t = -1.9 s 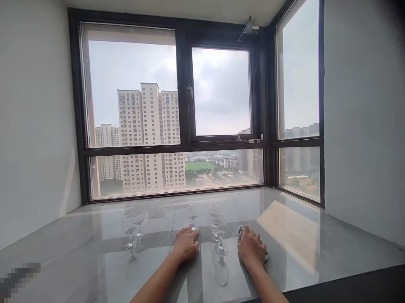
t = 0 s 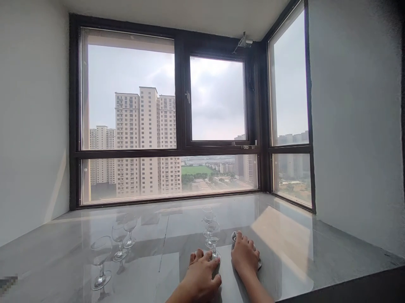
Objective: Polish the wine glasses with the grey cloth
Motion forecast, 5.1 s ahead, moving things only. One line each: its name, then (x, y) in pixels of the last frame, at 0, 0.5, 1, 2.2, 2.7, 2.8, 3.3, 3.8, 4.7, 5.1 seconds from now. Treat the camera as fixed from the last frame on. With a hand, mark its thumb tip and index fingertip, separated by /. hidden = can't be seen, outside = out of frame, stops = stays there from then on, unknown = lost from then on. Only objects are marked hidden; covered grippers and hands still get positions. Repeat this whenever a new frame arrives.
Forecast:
clear wine glass: (213, 242) (159, 240) (148, 229) stops
clear wine glass: (210, 229) (210, 229) (210, 229) (186, 241) (140, 249) stops
clear wine glass: (208, 221) (208, 221) (208, 221) (208, 221) (208, 221) (208, 221) (208, 221) (207, 219) (161, 258) (189, 234)
left hand: (220, 280)/(222, 259) (162, 277)/(167, 260) (152, 254)/(153, 244) (194, 276)/(195, 263) (147, 279)/(151, 264) (144, 279)/(146, 262) (192, 271)/(197, 262) (212, 241)/(215, 235) (165, 272)/(158, 290) (179, 247)/(183, 238)

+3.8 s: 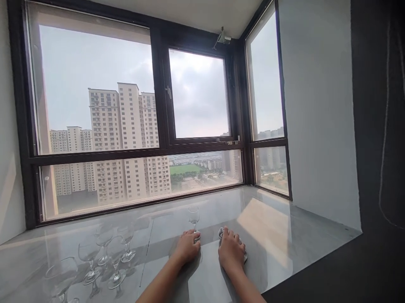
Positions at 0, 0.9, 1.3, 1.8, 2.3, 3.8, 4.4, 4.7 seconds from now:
grey cloth: (221, 236) (222, 237) (223, 236) (207, 237) (174, 253) (178, 254) (190, 243) (180, 256)
clear wine glass: (194, 220) (141, 272) (174, 239) (171, 234) (172, 241) (156, 240) (162, 247) (162, 246)
left hand: (199, 241)/(203, 235) (146, 287)/outside (164, 254)/(169, 243) (161, 250)/(165, 239) (156, 253)/(166, 245) (168, 245)/(165, 259) (166, 251)/(168, 259) (165, 254)/(168, 259)
right hand: (229, 240)/(225, 229) (228, 239)/(225, 231) (229, 240)/(225, 230) (212, 244)/(207, 225) (182, 261)/(179, 234) (180, 261)/(182, 236) (195, 249)/(199, 229) (188, 259)/(186, 234)

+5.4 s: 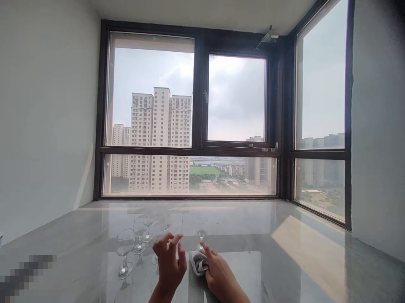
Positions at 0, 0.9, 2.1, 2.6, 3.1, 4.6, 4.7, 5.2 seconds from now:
grey cloth: (199, 263) (215, 246) (208, 254) (210, 251) (222, 242) (221, 251) (224, 251) (209, 258)
clear wine glass: (157, 238) (156, 236) (196, 237) (201, 247) (206, 247) (210, 251) (209, 250) (194, 246)
clear wine glass: (201, 237) (232, 230) (230, 227) stops
left hand: (179, 244)/(180, 239) (163, 237)/(146, 237) (186, 246)/(188, 233) (189, 254)/(195, 240) (195, 257)/(201, 245) (199, 259)/(204, 254) (196, 254)/(201, 256) (195, 245)/(193, 256)
right hand: (210, 274)/(199, 242) (225, 254)/(222, 236) (216, 260)/(212, 234) (215, 251)/(215, 233) (225, 242)/(230, 231) (217, 244)/(221, 233) (221, 240)/(226, 232) (213, 257)/(214, 235)

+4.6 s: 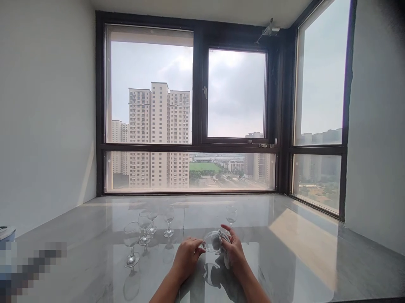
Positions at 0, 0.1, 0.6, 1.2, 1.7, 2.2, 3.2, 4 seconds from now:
grey cloth: (223, 242) (225, 242) (211, 249) (209, 254) (209, 252) (226, 244) (231, 241) (211, 245)
clear wine glass: (169, 220) (169, 220) (169, 220) (169, 220) (169, 220) (169, 220) (172, 220) (195, 224)
clear wine glass: (212, 242) (211, 241) (196, 238) (202, 230) (208, 229) (230, 224) (233, 222) (236, 232)
left hand: (201, 250)/(206, 246) (199, 245)/(203, 247) (198, 238)/(195, 247) (207, 246)/(209, 249) (200, 244)/(205, 243) (177, 233)/(175, 226) (177, 231)/(178, 228) (182, 240)/(191, 232)
right hand: (219, 236)/(222, 226) (223, 232)/(227, 225) (215, 248)/(216, 228) (206, 254)/(206, 230) (207, 246)/(212, 232) (226, 237)/(235, 235) (232, 232)/(241, 233) (213, 244)/(217, 232)

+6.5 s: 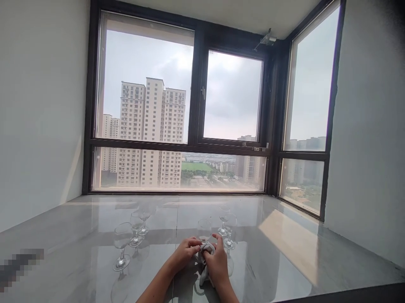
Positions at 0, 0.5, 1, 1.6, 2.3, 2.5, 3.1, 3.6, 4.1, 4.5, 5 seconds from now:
grey cloth: (206, 254) (213, 256) (246, 263) (265, 261) (264, 260) (265, 258) (266, 259) (194, 248) (195, 239) (203, 236) (197, 242)
clear wine glass: (122, 243) (122, 243) (122, 243) (122, 243) (122, 241) (138, 230) (190, 232) (191, 234) (193, 239) (194, 237) (190, 237)
clear wine glass: (204, 231) (209, 234) (240, 241) (237, 240) (236, 243) stops
left hand: (204, 247)/(208, 253) (209, 259)/(214, 259) (239, 273)/(246, 257) (234, 269)/(237, 248) (127, 245)/(112, 238) (141, 249)/(139, 245) (184, 241)/(187, 238) (184, 244)/(188, 240) (185, 249)/(188, 248) (184, 243)/(186, 246) (180, 239)/(184, 237)
right hand: (206, 249)/(211, 235) (212, 254)/(215, 239) (246, 256)/(247, 242) (269, 252)/(270, 243) (266, 251)/(271, 246) (266, 251)/(272, 246) (269, 253)/(275, 247) (198, 249)/(195, 237) (199, 239)/(197, 230) (207, 236)/(211, 226) (199, 243)/(201, 227)

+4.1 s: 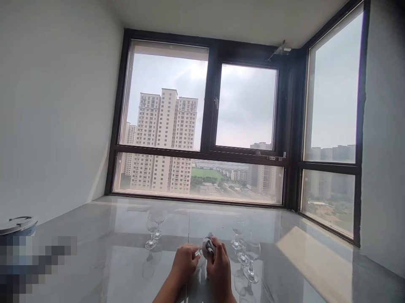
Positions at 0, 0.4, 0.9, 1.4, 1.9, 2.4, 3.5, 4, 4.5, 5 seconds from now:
grey cloth: (208, 248) (215, 247) (210, 252) (213, 248) (209, 257) (200, 269) (193, 267) (204, 257) (205, 253) (201, 255)
clear wine glass: (205, 248) (206, 246) (202, 246) (205, 249) (181, 230) (190, 238) (196, 235) (217, 231) stops
clear wine glass: (152, 231) (152, 231) (152, 231) (152, 231) (152, 231) (152, 231) (152, 231) (153, 232) (158, 225) (178, 229)
left hand: (197, 257)/(200, 257) (196, 251)/(198, 255) (192, 247)/(196, 245) (194, 253)/(199, 253) (189, 235)/(190, 248) (194, 246)/(191, 256) (157, 236)/(144, 232) (157, 238)/(147, 230) (158, 238)/(158, 235) (174, 238)/(176, 234)
right hand: (212, 248)/(210, 240) (221, 247)/(224, 237) (212, 254)/(214, 237) (216, 250)/(219, 238) (216, 256)/(217, 240) (209, 265)/(206, 245) (196, 278)/(191, 249) (206, 259)/(207, 241) (209, 255)/(209, 239) (207, 266)/(206, 242)

